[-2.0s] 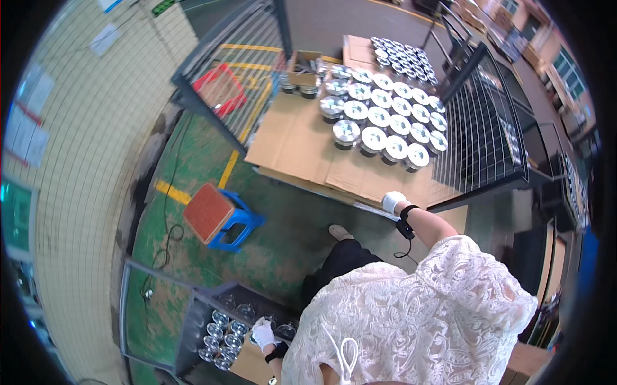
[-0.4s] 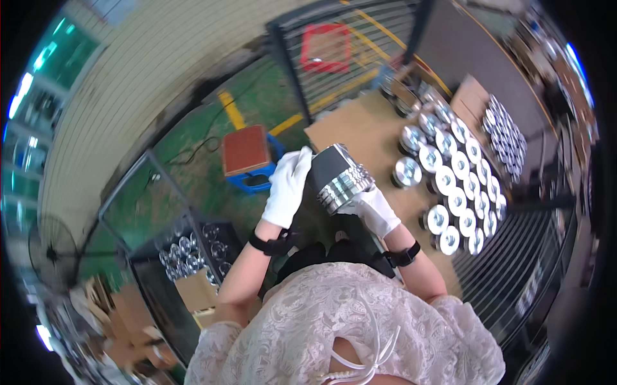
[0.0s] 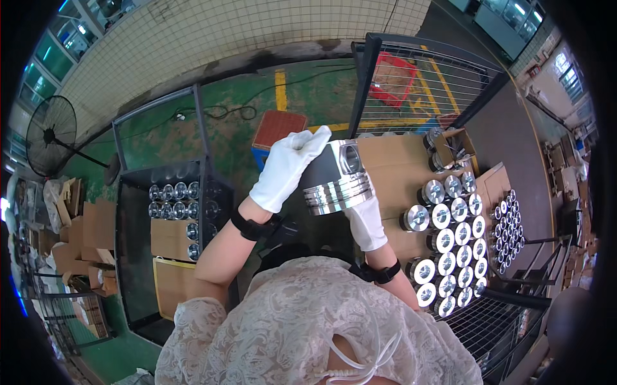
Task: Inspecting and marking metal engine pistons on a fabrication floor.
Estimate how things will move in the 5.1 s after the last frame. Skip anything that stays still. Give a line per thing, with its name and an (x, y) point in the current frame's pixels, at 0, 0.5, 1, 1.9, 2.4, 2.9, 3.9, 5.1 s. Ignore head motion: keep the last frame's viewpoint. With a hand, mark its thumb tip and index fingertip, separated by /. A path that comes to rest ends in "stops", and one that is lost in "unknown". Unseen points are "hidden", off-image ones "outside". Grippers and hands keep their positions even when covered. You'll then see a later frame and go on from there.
silver metal piston: (335, 176) (342, 184) (313, 194) (392, 194) (368, 172) (375, 152) (375, 147) (375, 147)
silver metal piston: (415, 218) (415, 218) (415, 218) (415, 218) (415, 218) (415, 218) (402, 221) (363, 154)
left hand: (324, 136)/(322, 147) (298, 165)/(317, 159) (310, 176)/(333, 171) (373, 233)/(369, 163) (344, 186)/(351, 158) (302, 164)/(304, 156) (325, 216)/(326, 207) (334, 127)/(337, 119)
right hand: (337, 196)/(346, 167) (341, 197)/(351, 169) (334, 204)/(359, 163) (385, 206)/(381, 189) (360, 191)/(358, 201) (369, 160)/(369, 167) (398, 222)/(396, 219) (354, 182)/(333, 171)

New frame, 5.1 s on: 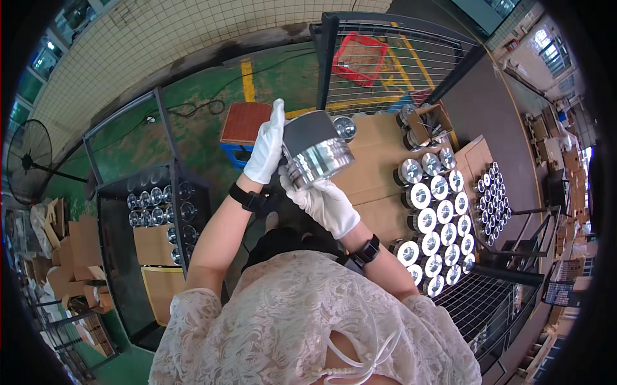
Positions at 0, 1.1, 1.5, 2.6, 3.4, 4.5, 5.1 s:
silver metal piston: (316, 147) (302, 176) (363, 200) (367, 89) (373, 132) (365, 122) (365, 122)
silver metal piston: (409, 171) (409, 171) (409, 171) (409, 171) (409, 171) (395, 175) (346, 197)
left hand: (288, 119)/(293, 108) (284, 149)/(316, 141) (351, 235)/(326, 151) (344, 148)/(350, 91) (291, 151)/(294, 141) (299, 165)/(300, 155) (329, 172)/(334, 181)
right hand: (315, 176)/(293, 165) (314, 199)/(358, 151) (385, 165)/(351, 154) (388, 137)/(367, 145) (368, 148)/(370, 152) (385, 184)/(385, 182) (346, 196)/(344, 177)

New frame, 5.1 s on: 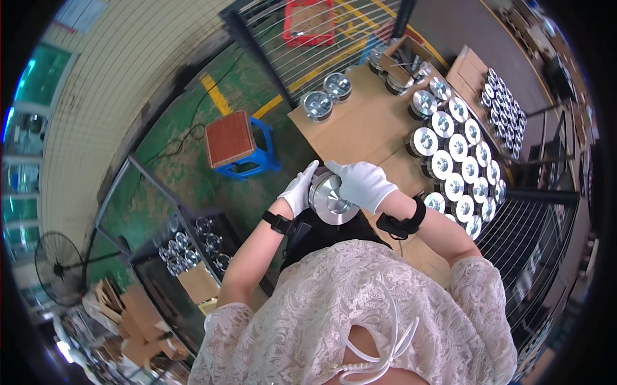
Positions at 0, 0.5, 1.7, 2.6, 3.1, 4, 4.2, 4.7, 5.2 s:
silver metal piston: (334, 197) (292, 179) (274, 199) (349, 188) (370, 109) (359, 74) stops
silver metal piston: (423, 141) (423, 141) (423, 141) (423, 141) (423, 141) (423, 141) (424, 148) (389, 156) (315, 213)
left hand: (316, 164)/(327, 169) (261, 147)/(284, 142) (264, 180)/(272, 154) (346, 209)/(336, 157) (284, 171)/(281, 158) (277, 167)/(276, 161) (283, 175)/(282, 168) (296, 194)/(292, 185) (292, 182)/(309, 181)
right hand: (340, 187)/(331, 166) (317, 205)/(310, 187) (305, 219)/(328, 149) (350, 193)/(352, 191) (373, 129)/(371, 132) (406, 135)/(391, 140) (423, 157)/(410, 153) (388, 165)/(386, 161) (324, 203)/(317, 170)

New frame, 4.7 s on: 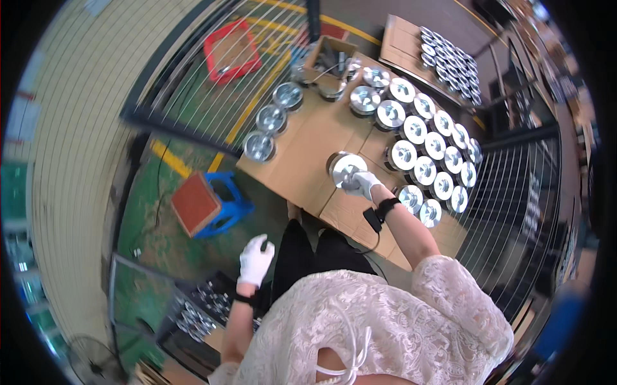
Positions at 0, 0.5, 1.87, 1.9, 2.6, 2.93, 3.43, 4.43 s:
silver metal piston: (347, 170) (283, 277) (245, 276) (244, 278) (257, 289) (297, 291) (292, 214) (289, 160)
left hand: (270, 243)/(264, 236) (258, 242)/(275, 232) (227, 261)/(224, 237) (226, 259)/(226, 237) (283, 276)/(214, 252) (327, 297)/(242, 275) (294, 236)/(268, 204) (232, 240)/(230, 234)
right hand: (350, 175)/(348, 172) (291, 257)/(274, 227) (275, 246)/(261, 201) (274, 249)/(260, 207) (286, 243)/(253, 236) (306, 213)/(272, 225) (312, 212)/(314, 214) (378, 118)/(366, 116)

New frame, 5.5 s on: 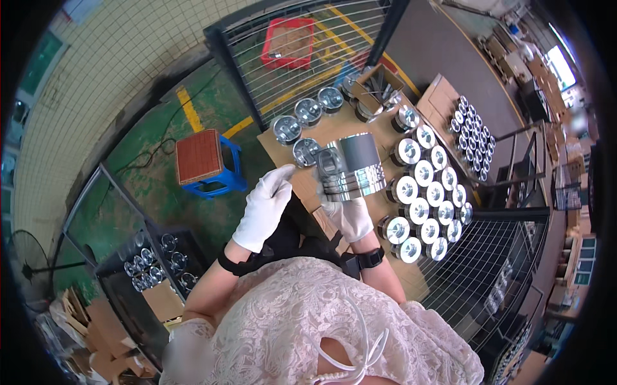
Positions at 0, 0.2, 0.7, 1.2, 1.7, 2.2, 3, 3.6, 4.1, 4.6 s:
silver metal piston: (349, 167) (321, 177) (243, 211) (252, 211) (270, 230) (323, 165) (330, 128) stops
left hand: (288, 188)/(290, 168) (278, 196)/(279, 165) (244, 175)/(267, 165) (285, 222)/(236, 160) (303, 245)/(254, 175) (293, 202)/(279, 159) (232, 187)/(230, 168) (239, 191)/(239, 174) (239, 193)/(238, 180) (232, 191)/(232, 181)
right hand: (347, 178)/(323, 168) (336, 181)/(336, 157) (287, 208)/(299, 165) (304, 184)/(279, 170) (331, 172)/(305, 171) (332, 183)/(336, 186) (336, 149)/(339, 145) (307, 166)/(313, 175) (282, 145)/(286, 133) (275, 136)/(275, 133)

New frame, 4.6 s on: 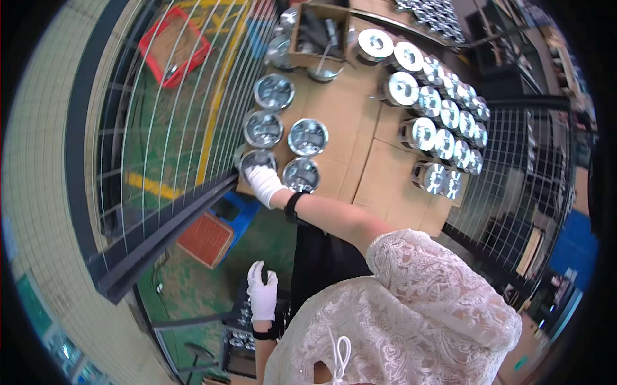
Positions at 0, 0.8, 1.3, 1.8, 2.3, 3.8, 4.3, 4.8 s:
silver metal piston: (400, 90) (390, 89) (367, 178) (367, 314) (344, 301) (339, 105) (309, 110) (309, 110)
left hand: (270, 275)/(260, 264) (266, 289)/(258, 281) (323, 258)/(313, 246) (345, 316)/(324, 289) (307, 298)/(319, 282) (288, 240)/(278, 228) (276, 235)/(268, 224) (272, 243)/(264, 234)
right hand: (251, 179)/(248, 175) (383, 93)/(374, 94) (369, 195)/(354, 184) (366, 284)/(371, 259) (377, 313)/(404, 292) (345, 114)/(343, 109) (335, 89)/(338, 99) (365, 55)/(357, 57)

